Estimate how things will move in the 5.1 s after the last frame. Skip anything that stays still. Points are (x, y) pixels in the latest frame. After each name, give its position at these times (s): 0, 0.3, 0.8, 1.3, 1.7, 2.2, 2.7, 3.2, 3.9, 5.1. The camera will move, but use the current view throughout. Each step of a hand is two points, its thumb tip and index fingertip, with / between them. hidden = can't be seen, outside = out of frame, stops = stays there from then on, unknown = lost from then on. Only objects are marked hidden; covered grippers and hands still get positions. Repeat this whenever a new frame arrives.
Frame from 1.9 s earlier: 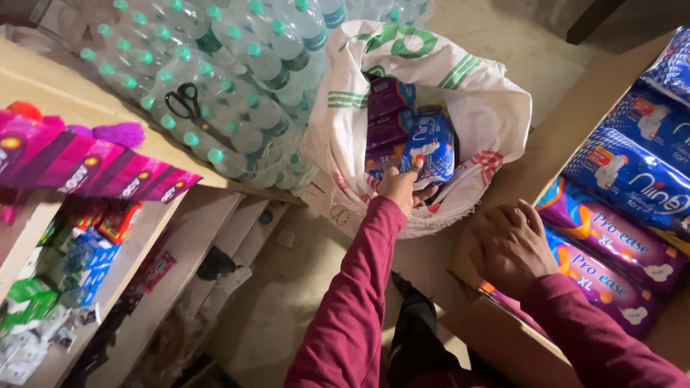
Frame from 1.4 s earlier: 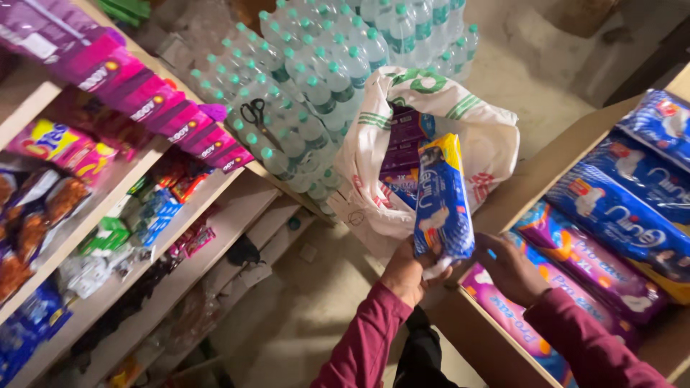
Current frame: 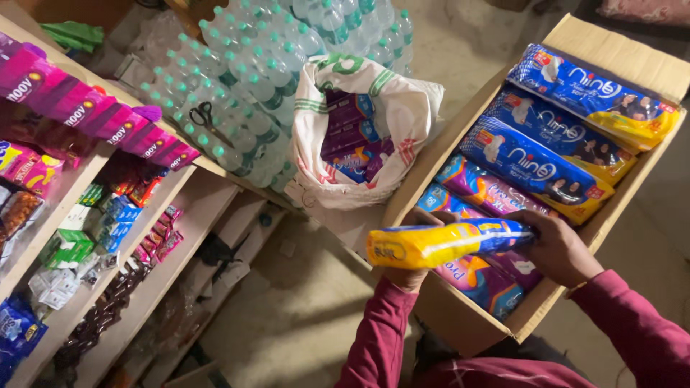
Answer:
blue and yellow Niine pad pack: (447, 241) (452, 226) (487, 206) (548, 204) (560, 194) (510, 214) (506, 225) (473, 222) (509, 173) (543, 139)
blue and yellow Niine pad pack: (593, 95) (593, 95) (593, 95) (593, 95) (593, 95) (593, 95) (593, 95) (593, 95) (555, 95) (559, 96)
left hand: (455, 247)/(441, 224) (444, 238)/(436, 219) (497, 196)/(471, 184) (586, 200)/(555, 174) (596, 202)/(565, 172) (574, 248)/(510, 199) (519, 239)/(495, 223) (479, 226)/(459, 217) (516, 175)/(485, 173) (536, 121)/(488, 89)
right hand: (505, 250)/(505, 221) (517, 246)/(513, 221) (552, 209)/(539, 190) (550, 155)/(522, 174) (510, 153)/(496, 173) (514, 150)/(496, 167) (482, 181)/(489, 146) (586, 166)/(584, 146) (600, 131)/(590, 118) (600, 134)/(596, 110)

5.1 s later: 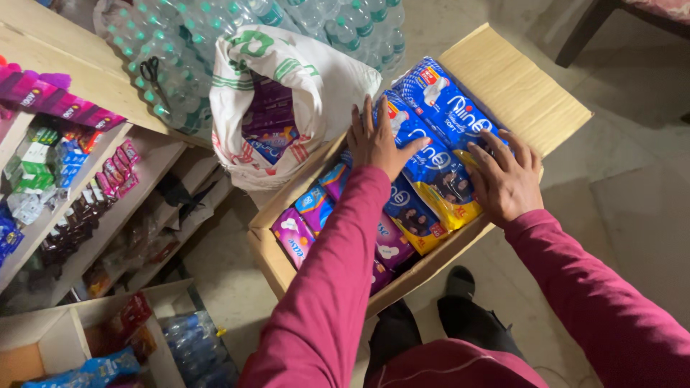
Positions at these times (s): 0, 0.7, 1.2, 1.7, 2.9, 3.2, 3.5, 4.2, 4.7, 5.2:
blue and yellow Niine pad pack: (460, 116) (460, 114) (457, 113) (450, 130) (462, 124) (465, 127) (464, 128) (460, 123) stops
left hand: (425, 141)/(381, 98) (431, 134)/(398, 107) (456, 182)/(422, 137) (464, 186)/(428, 142) (434, 142)/(428, 102) (438, 135)/(436, 93) (433, 132)/(429, 94) (447, 153)/(431, 116) (453, 150)/(432, 106) (368, 252)/(338, 226)
right hand: (470, 172)/(470, 146) (469, 171)/(469, 146) (468, 175)/(471, 140) (418, 113)/(414, 75) (433, 199)/(470, 146) (426, 206)/(469, 147) (423, 206)/(463, 145) (464, 212)/(502, 173) (461, 208)/(499, 168) (469, 204)/(504, 165)

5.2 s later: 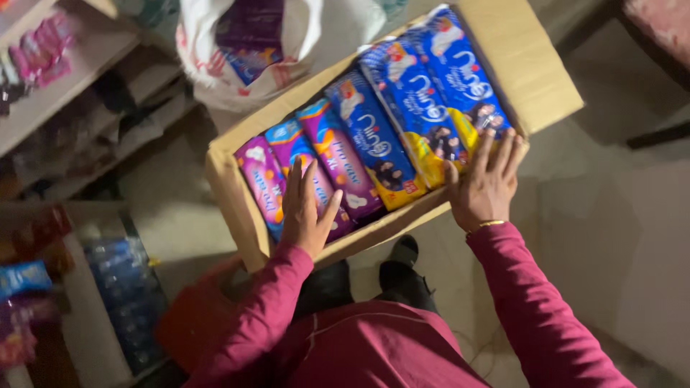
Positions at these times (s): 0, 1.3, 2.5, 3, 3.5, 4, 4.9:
blue and yellow Niine pad pack: (244, 68) (244, 68) (244, 68) (244, 68) (260, 94) (255, 101) (217, 68)
left hand: (338, 194)/(312, 161) (240, 227)/(212, 195) (231, 168)/(238, 142) (258, 78)/(262, 68) (256, 86)/(262, 88) (254, 82)/(256, 85) (234, 63)/(245, 61)
right hand: (447, 166)/(490, 133) (285, 242)/(295, 203) (233, 119)/(247, 91) (232, 111)/(240, 108) (232, 113)/(240, 113) (231, 112)/(241, 112) (236, 121)/(249, 88)

